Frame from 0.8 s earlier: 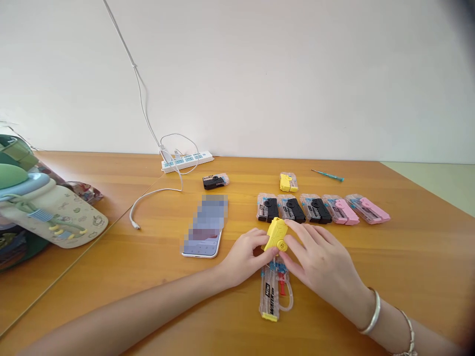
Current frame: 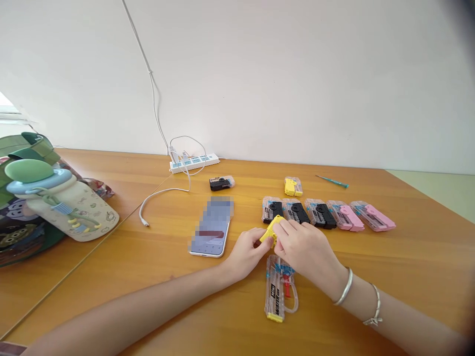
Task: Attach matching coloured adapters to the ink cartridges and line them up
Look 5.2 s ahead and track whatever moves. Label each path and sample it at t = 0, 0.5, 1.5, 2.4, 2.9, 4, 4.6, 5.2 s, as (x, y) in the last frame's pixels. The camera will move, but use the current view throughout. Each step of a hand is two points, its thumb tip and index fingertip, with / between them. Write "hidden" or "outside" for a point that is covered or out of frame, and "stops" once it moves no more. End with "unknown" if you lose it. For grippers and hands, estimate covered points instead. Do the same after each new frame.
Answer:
yellow plastic grip adapter: (271, 229) (281, 232) (281, 257) (280, 267) (277, 257) (275, 250) (274, 246) (280, 257)
small yellow round cap: (286, 246) (285, 245) (290, 250) (290, 260) (306, 232) (304, 237) (308, 237) (290, 253)
left hand: (275, 236)/(268, 252) (280, 247)/(285, 254) (284, 248)/(282, 268) (283, 257)/(265, 270) (279, 246)/(279, 268) (278, 239)/(287, 259) (277, 237)/(282, 257) (284, 250)/(277, 269)
right hand: (282, 235)/(280, 240) (298, 239)/(291, 241) (296, 257)/(291, 255) (297, 263)/(295, 268) (314, 234)/(308, 240) (304, 244)/(300, 240) (308, 235)/(308, 237) (293, 250)/(293, 253)

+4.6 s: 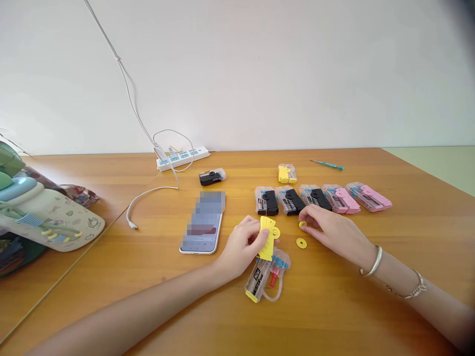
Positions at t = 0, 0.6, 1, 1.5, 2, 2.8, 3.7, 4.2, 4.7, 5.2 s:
yellow plastic grip adapter: (267, 238) (274, 248) (275, 257) (273, 250) (277, 243) (279, 244) (281, 247) stops
small yellow round cap: (303, 224) (283, 244) (284, 254) (282, 247) (286, 249) (287, 251) (289, 256) (289, 257) (286, 252) (287, 256)
small yellow round cap: (301, 242) hidden hidden hidden (299, 238) (289, 236) stops
left hand: (269, 228)/(276, 248) (277, 241)/(271, 260) (282, 255)/(273, 267) (279, 245)/(278, 260) (285, 251)/(282, 254) (286, 254)/(283, 257) (287, 258)/(285, 256) (288, 259)/(288, 256) (284, 254)/(286, 254) (283, 256)/(288, 257)
right hand: (303, 223)/(303, 225) (286, 241)/(287, 244) (284, 252)/(290, 263) (295, 233)/(295, 239) (298, 238)/(303, 242) (288, 240)/(283, 239) (286, 242)/(287, 241) (286, 242)/(290, 246) (289, 237)/(287, 240) (292, 234)/(290, 240)

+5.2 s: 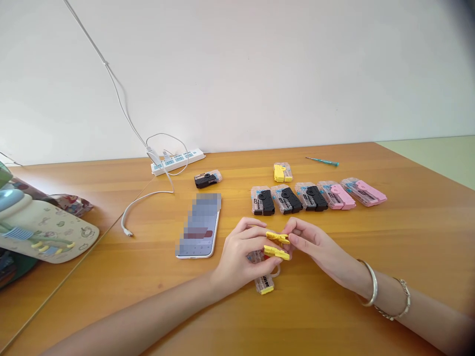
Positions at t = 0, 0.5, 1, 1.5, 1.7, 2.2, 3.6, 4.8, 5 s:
yellow plastic grip adapter: (277, 247) (277, 250) (278, 255) (275, 245) (286, 237) (297, 224) (296, 223) (290, 240) (288, 247)
clear cartridge body with yellow tip: (262, 273) (262, 273) (262, 273) (262, 273) (262, 267) (263, 260) (264, 244) (264, 248) (264, 248)
small yellow round cap: (283, 256) (283, 258) (284, 264) (282, 253) (295, 233) (302, 220) hidden hidden hidden
small yellow round cap: (284, 237) (283, 240) (285, 247) (282, 237) hidden hidden hidden hidden hidden
left hand: (280, 256)/(284, 257) (279, 258)/(285, 260) (280, 261)/(289, 264) (279, 254)/(284, 253) (272, 247)/(284, 243) (272, 254)/(275, 234) (267, 234)/(268, 218) (269, 237)/(268, 221) (270, 239)/(269, 223)
right hand: (287, 234)/(286, 240) (283, 246)/(287, 247) (288, 251)/(292, 253) (279, 255)/(278, 237) (290, 230)/(288, 225) (288, 223)/(289, 220) (294, 219)/(284, 217) (281, 238)/(276, 235) (278, 248)/(271, 242)

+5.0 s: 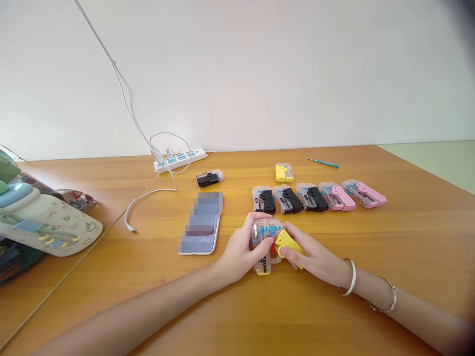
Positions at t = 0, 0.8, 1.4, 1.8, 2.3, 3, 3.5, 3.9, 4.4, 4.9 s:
yellow plastic grip adapter: (289, 245) (288, 248) (288, 249) (288, 249) (287, 248) (290, 240) (290, 237) (287, 234) (283, 231) (283, 232)
clear cartridge body with yellow tip: (266, 245) (265, 248) (266, 251) (265, 252) (265, 253) (271, 246) (277, 238) (271, 231) stops
left hand: (271, 237)/(270, 222) (269, 234)/(270, 223) (270, 242)/(272, 228) (270, 241)/(271, 229) (270, 239)/(273, 229) (271, 235)/(272, 222) (275, 246)/(270, 213) (271, 236)/(267, 210) (270, 236)/(265, 211) (264, 224)/(263, 213)
right hand: (278, 246)/(271, 240) (277, 251)/(270, 242) (276, 253)/(271, 246) (275, 254)/(268, 245) (276, 253)/(264, 237) (278, 238)/(275, 229) (283, 234)/(279, 215) (278, 239)/(277, 206) (272, 242)/(274, 205) (276, 248)/(269, 207)

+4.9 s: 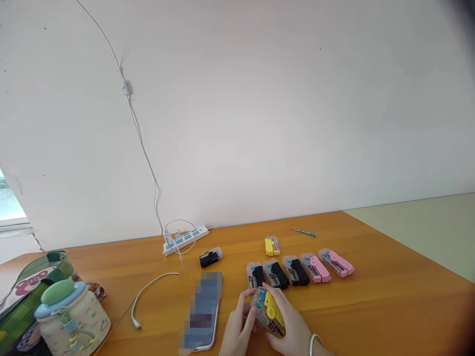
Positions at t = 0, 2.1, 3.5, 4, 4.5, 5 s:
yellow plastic grip adapter: (275, 311) (296, 241) stops
clear cartridge body with yellow tip: (266, 311) (290, 241) stops
yellow plastic grip adapter: (269, 247) (265, 243) (275, 297) (270, 297) (266, 292) (261, 289)
clear cartridge body with yellow tip: (275, 245) (271, 237) (284, 291) (280, 292) (277, 292) (277, 282)
right hand: (273, 334)/(262, 285) (267, 250)/(267, 241) (281, 280)/(275, 277) (279, 287)/(275, 278) (280, 309)/(268, 295) (284, 284)/(276, 281)

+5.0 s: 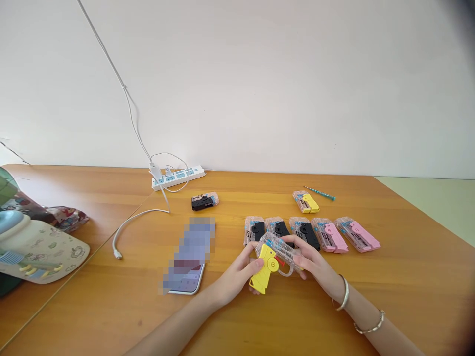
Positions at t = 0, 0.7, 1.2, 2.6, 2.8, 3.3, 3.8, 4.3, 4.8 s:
yellow plastic grip adapter: (263, 269) (265, 262) (259, 254) (260, 258) (270, 260) (268, 289) (265, 286) (264, 282) (263, 287)
clear cartridge body with yellow tip: (284, 253) (285, 249) (282, 259) (287, 255) (292, 251) (284, 266) (280, 269) (279, 262) (282, 268)
left hand: (269, 259)/(269, 256) (267, 261)/(265, 242) (257, 260)/(260, 237) (264, 267)/(263, 240) (265, 264)/(270, 246) (270, 270)/(278, 267) (265, 267)/(270, 275) (266, 267)/(272, 268) (266, 275)/(278, 268)
right hand: (290, 255)/(277, 244) (289, 249)/(281, 234) (277, 261)/(273, 245) (287, 257)/(280, 238) (293, 255)/(282, 236) (285, 274)/(279, 270) (278, 279)/(273, 273) (276, 272)/(269, 262) (281, 273)/(272, 265)

